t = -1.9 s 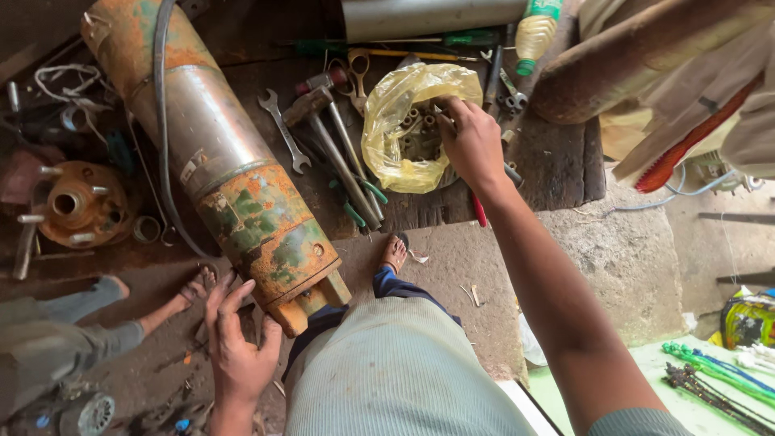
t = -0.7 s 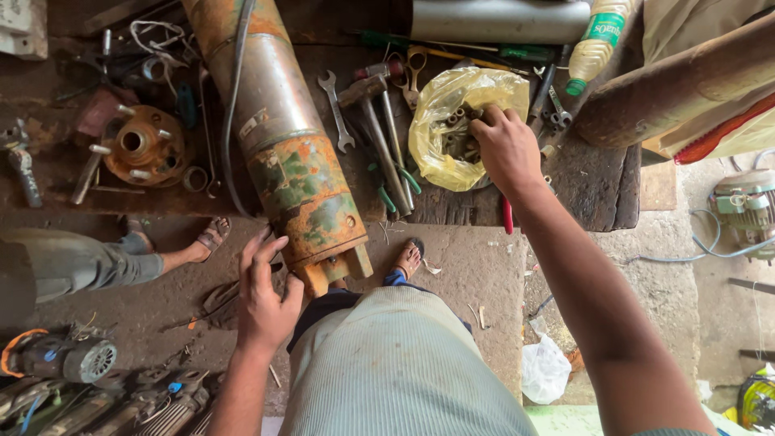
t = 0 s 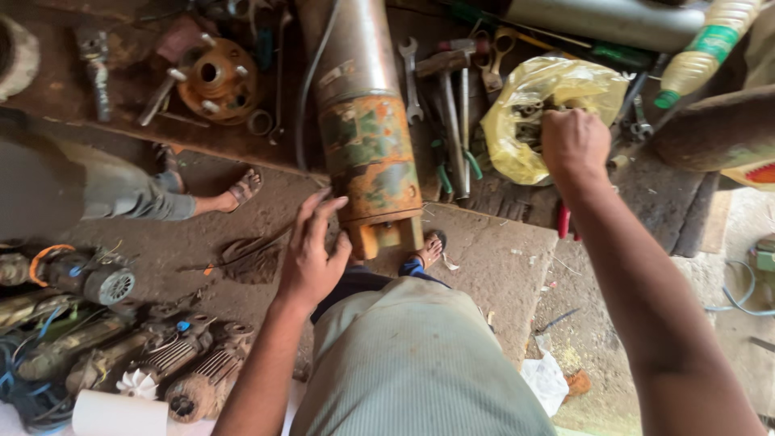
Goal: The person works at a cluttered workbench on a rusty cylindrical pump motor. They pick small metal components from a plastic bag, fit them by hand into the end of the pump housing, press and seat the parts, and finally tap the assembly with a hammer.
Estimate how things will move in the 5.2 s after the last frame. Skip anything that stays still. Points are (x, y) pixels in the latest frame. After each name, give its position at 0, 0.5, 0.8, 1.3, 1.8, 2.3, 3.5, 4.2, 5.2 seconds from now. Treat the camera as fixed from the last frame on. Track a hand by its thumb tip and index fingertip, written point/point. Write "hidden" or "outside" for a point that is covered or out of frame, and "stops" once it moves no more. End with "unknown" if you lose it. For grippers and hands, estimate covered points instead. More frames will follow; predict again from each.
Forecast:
rusty cylindrical pump motor: (358, 91) (358, 91) (358, 91) (358, 91) (367, 79) (401, 84) (428, 76) (419, 58) (417, 72)
small metal nut: hidden hidden hidden hidden (591, 225) (461, 267) hidden hidden hidden
left hand: (342, 235)/(339, 199) (344, 240)/(337, 214) (347, 237)/(344, 212) (357, 217)/(357, 195) (386, 229)/(392, 201) (424, 278)/(465, 225) (397, 222)/(416, 187) (412, 216)/(437, 170) (417, 229)/(424, 180)
right hand: (564, 130)/(559, 138) (573, 128)/(570, 127) (556, 136)/(576, 117) (557, 129)/(575, 109) (581, 229)/(585, 223) (468, 276)/(470, 271) (429, 224)/(439, 216) (425, 210)/(434, 197) (411, 218)/(420, 209)

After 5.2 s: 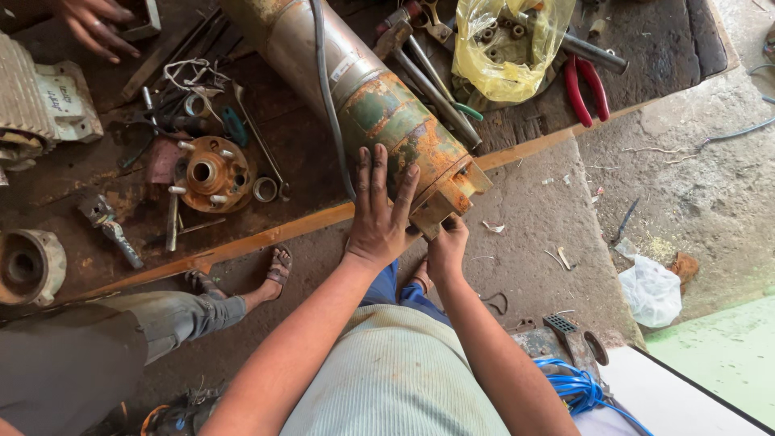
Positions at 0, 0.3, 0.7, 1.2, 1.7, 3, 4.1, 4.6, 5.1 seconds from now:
rusty cylindrical pump motor: (351, 80) (351, 77) (350, 80) (352, 81) (354, 84) (342, 107) (316, 115) (321, 106) (331, 99)
small metal washer: hidden hidden hidden hidden hidden hidden hidden (488, 122) (456, 206)
left hand: (434, 215)/(412, 167) (429, 207)/(414, 166) (437, 220)/(415, 174) (429, 223)/(420, 177) (437, 222)/(424, 178) (398, 246)/(407, 211) (371, 226)/(370, 203) (370, 218)/(371, 194) (379, 208)/(384, 179)
right hand: (424, 211)/(427, 199) (429, 209)/(430, 202) (426, 213)/(431, 195) (424, 218)/(430, 201) (427, 220)/(431, 204) (503, 173)/(486, 150) (490, 96)/(481, 89) (501, 117)/(487, 110) (465, 211)/(462, 201)

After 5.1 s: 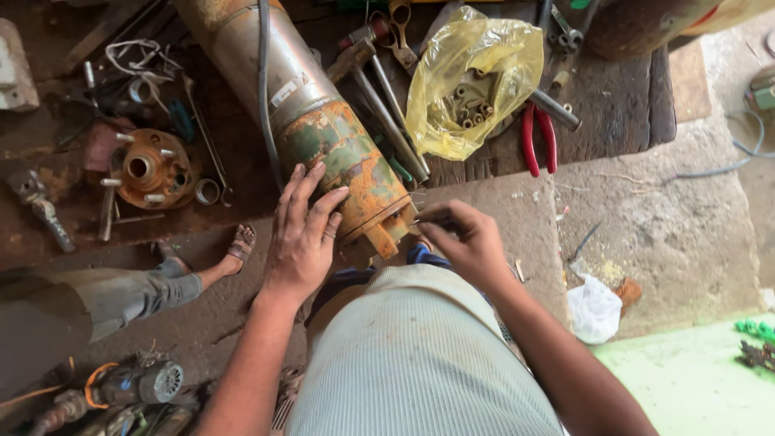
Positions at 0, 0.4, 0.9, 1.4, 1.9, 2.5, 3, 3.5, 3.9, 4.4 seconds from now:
rusty cylindrical pump motor: (298, 97) (305, 95) (312, 92) (310, 94) (310, 97) (313, 98) (315, 98) (311, 98) (303, 99) (304, 94)
left hand: (337, 214)/(344, 188) (352, 215)/(359, 191) (356, 214)/(364, 188) (356, 215)/(365, 189) (359, 217)/(366, 192) (361, 219)/(368, 193) (360, 220)/(367, 195) (359, 219)/(366, 193) (352, 217)/(358, 193) (351, 208)/(355, 183)
right hand: (423, 227)/(422, 217) (420, 226)/(420, 212) (424, 219)/(425, 210) (420, 222)/(424, 208) (417, 226)/(427, 215) (424, 226)/(429, 218) (418, 223)/(425, 218) (456, 211)/(465, 208) (587, 83)/(589, 78) (530, 130)/(544, 118)

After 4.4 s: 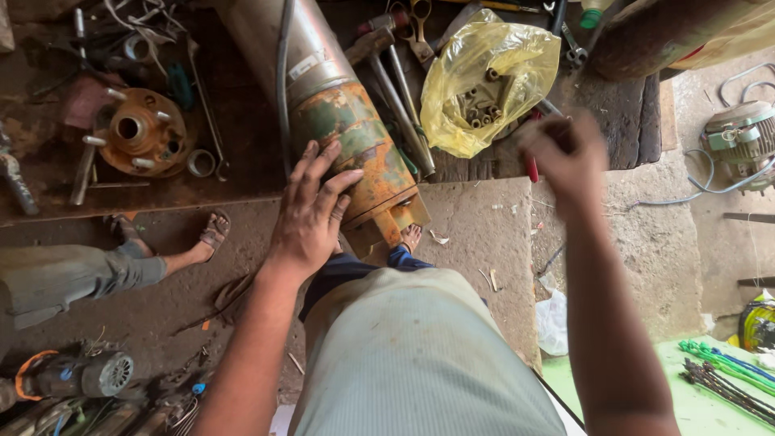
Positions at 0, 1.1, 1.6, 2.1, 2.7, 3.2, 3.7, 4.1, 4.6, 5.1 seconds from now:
rusty cylindrical pump motor: (315, 75) (342, 77) stops
left hand: (348, 197)/(356, 172) (381, 201)/(391, 172) (385, 202)/(395, 174) (386, 204)/(397, 175) (390, 204)/(401, 175) (392, 207)/(400, 175) (393, 206)/(402, 176) (392, 206)/(400, 176) stops
right hand: (528, 140)/(541, 130) (435, 211)/(447, 209) (440, 219)/(450, 212) (441, 218)/(452, 211) (441, 216)/(457, 209) (447, 216)/(457, 208) (450, 215)/(459, 213) (450, 217)/(461, 210) (450, 213)/(458, 214) (446, 213)/(452, 213)

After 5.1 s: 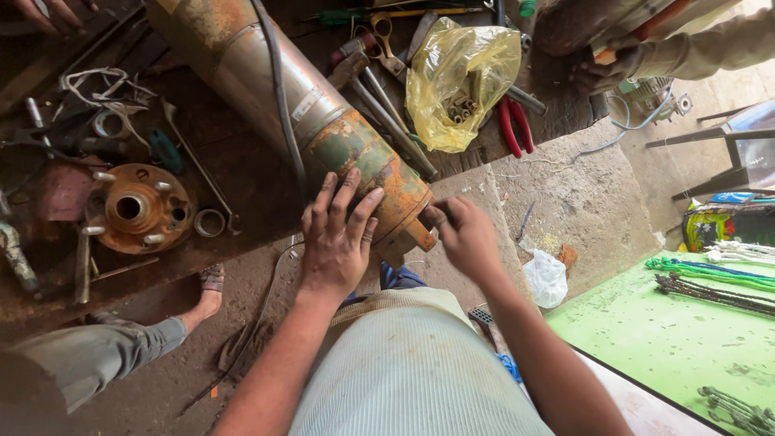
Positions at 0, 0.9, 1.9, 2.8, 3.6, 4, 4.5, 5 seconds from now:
rusty cylindrical pump motor: (308, 111) (284, 116) (276, 111) (317, 91) (319, 86) (318, 86) (319, 87) (309, 91)
brass sleeve nut: (429, 216) hidden hidden (453, 205) stops
left hand: (375, 221)/(378, 191) (346, 239)/(345, 212) (353, 262)/(364, 208) (387, 225)/(431, 167) (387, 220)/(430, 170) (385, 224)/(429, 171) (385, 225)/(426, 174) (377, 226)/(418, 174)
right hand: (430, 211)/(434, 209) (431, 124)/(440, 102) (473, 131)/(471, 117) (409, 226)/(408, 222) (403, 222)/(406, 220) (401, 221)/(406, 212) (394, 222)/(400, 211) (392, 225)/(394, 214)

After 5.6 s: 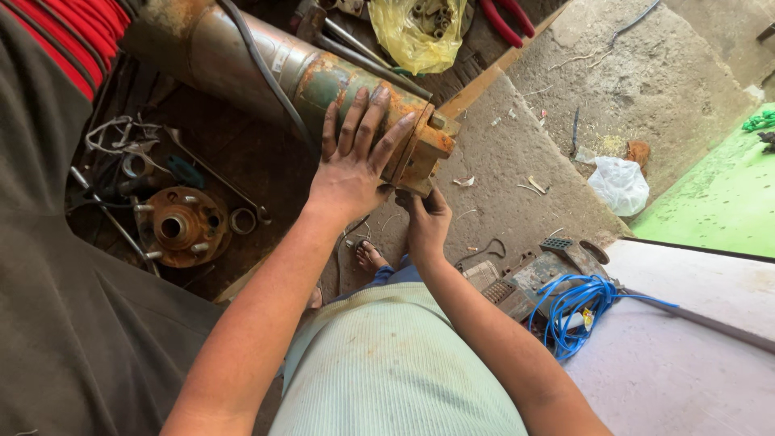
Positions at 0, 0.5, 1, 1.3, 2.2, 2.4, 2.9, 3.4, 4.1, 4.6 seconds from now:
rusty cylindrical pump motor: (279, 70) (281, 74) (271, 78) (264, 90) (260, 101) (258, 101) (261, 99) (276, 82) (283, 76) (290, 69)
left hand: (391, 188)/(407, 116) (395, 193)/(407, 116) (400, 204)/(417, 149) (385, 190)/(411, 156) (390, 198)/(405, 169) (391, 201)/(403, 173) (378, 193)/(403, 165) (390, 187)/(417, 150) (413, 190)/(435, 140) (408, 183)/(439, 137)
right hand: (413, 180)/(409, 169) (403, 181)/(408, 164) (405, 189)/(402, 175) (410, 217)/(403, 196) (476, 45)/(489, 13) outside outside (438, 210)/(434, 200) (427, 185)/(426, 174) (425, 186)/(424, 177)

